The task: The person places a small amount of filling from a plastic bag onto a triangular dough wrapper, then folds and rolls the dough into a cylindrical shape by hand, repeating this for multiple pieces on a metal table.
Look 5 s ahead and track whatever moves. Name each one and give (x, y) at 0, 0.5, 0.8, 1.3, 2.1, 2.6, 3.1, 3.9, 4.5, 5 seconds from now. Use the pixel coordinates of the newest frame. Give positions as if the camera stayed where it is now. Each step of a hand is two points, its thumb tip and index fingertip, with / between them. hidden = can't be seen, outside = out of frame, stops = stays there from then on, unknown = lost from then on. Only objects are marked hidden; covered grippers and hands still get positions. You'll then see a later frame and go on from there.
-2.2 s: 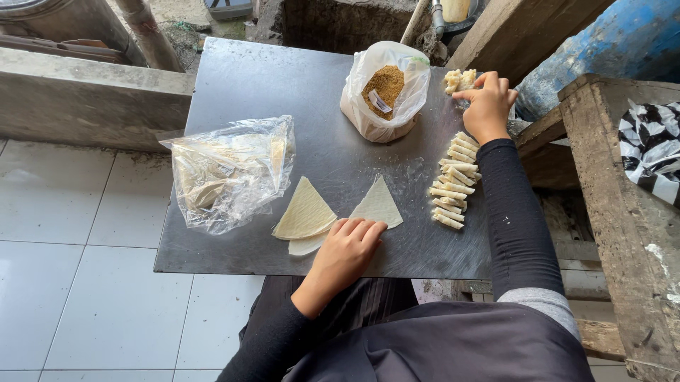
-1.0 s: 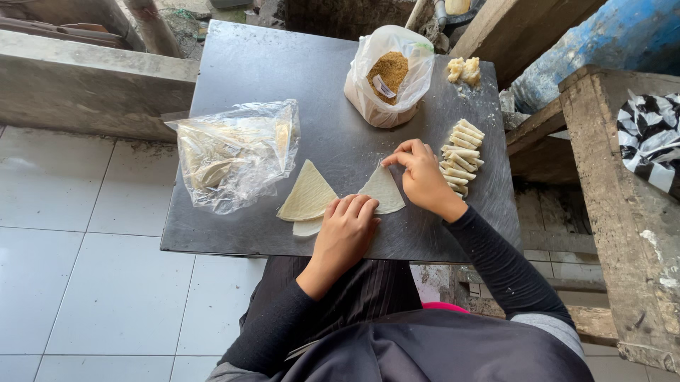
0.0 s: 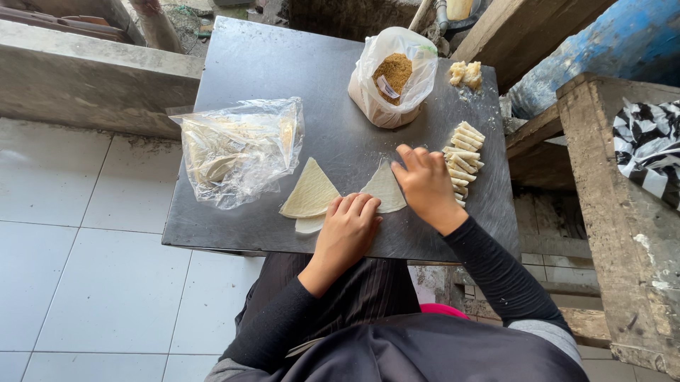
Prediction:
small plastic scoop: (388, 88) (388, 88) (387, 92) (394, 80) (400, 86) (405, 89) (407, 159) (412, 128) (415, 105) (387, 86)
left hand: (378, 220)/(376, 202) (378, 220)/(376, 204) (379, 221)/(379, 206) (377, 220)/(378, 205) (377, 220)/(376, 204) (374, 216)/(375, 198) (363, 207)/(357, 184) (361, 206)/(358, 184) (375, 203)/(376, 183) (376, 202)/(379, 178)
right hand: (400, 173)/(393, 164) (403, 73)/(384, 55) (399, 83)/(374, 63) (401, 72)/(390, 44) (398, 84)/(378, 63) (409, 86)/(416, 49) (421, 159)/(429, 124) (392, 205)/(378, 182) (428, 107)/(435, 76) (421, 169)/(425, 147)

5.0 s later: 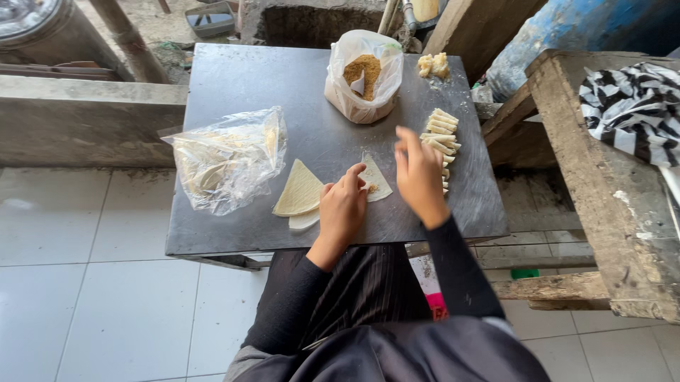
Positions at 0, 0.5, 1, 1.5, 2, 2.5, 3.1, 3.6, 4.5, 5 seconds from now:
thin triangular dough wrapper: (374, 181) (375, 183) (369, 177) (369, 176) (371, 176) (368, 168) (370, 172) (368, 169) stops
left hand: (362, 189)/(362, 166) (367, 194)/(371, 173) (367, 199)/(375, 182) (369, 194)/(376, 178) (368, 188)/(370, 168) (365, 176)/(365, 154) (372, 186)/(374, 160) (374, 179)/(351, 151) (365, 171)/(359, 151) (369, 169)/(358, 147)
right hand: (400, 154)/(400, 132) (394, 198)/(401, 172) (386, 190)/(398, 165) (376, 189)/(393, 161) (374, 195)/(385, 160) (374, 178)/(378, 141) (378, 185)/(387, 145) (372, 176)/(387, 143) stops

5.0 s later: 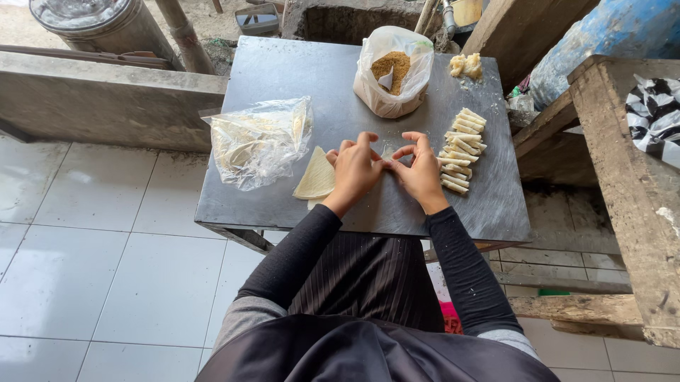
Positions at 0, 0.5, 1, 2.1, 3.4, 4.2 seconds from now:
thin triangular dough wrapper: (386, 159) (389, 161) (386, 167) (380, 154) (372, 136) (369, 133)
left hand: (383, 160)/(374, 138) (374, 162)/(384, 145) (378, 163)/(375, 143) (375, 142)/(361, 115) (364, 138)/(359, 117) (361, 137)/(356, 116)
right hand: (387, 162)/(402, 138) (389, 163)/(393, 142) (388, 168)/(401, 143) (376, 140)/(404, 115) (395, 152)/(371, 128) (395, 147)/(370, 130)

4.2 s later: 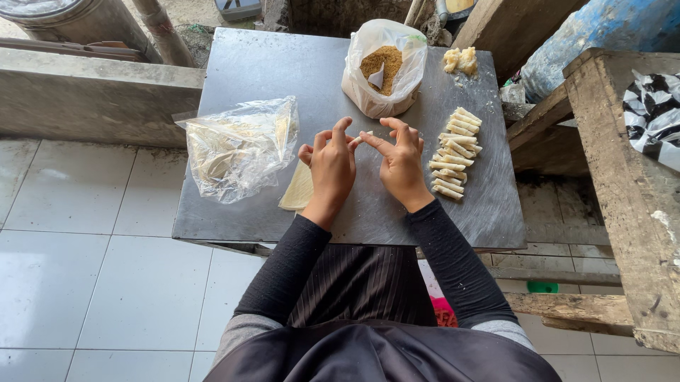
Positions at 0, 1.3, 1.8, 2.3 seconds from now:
pale triangular dough wrapper: (297, 188) (309, 182) (313, 169) (383, 174)
left hand: (352, 142)/(347, 120) (315, 202)/(309, 178) (317, 183)/(318, 168) (385, 195)/(395, 181)
right hand: (388, 153)/(362, 136) (468, 136)/(487, 110) (467, 136)/(483, 113) (464, 135)/(480, 114)

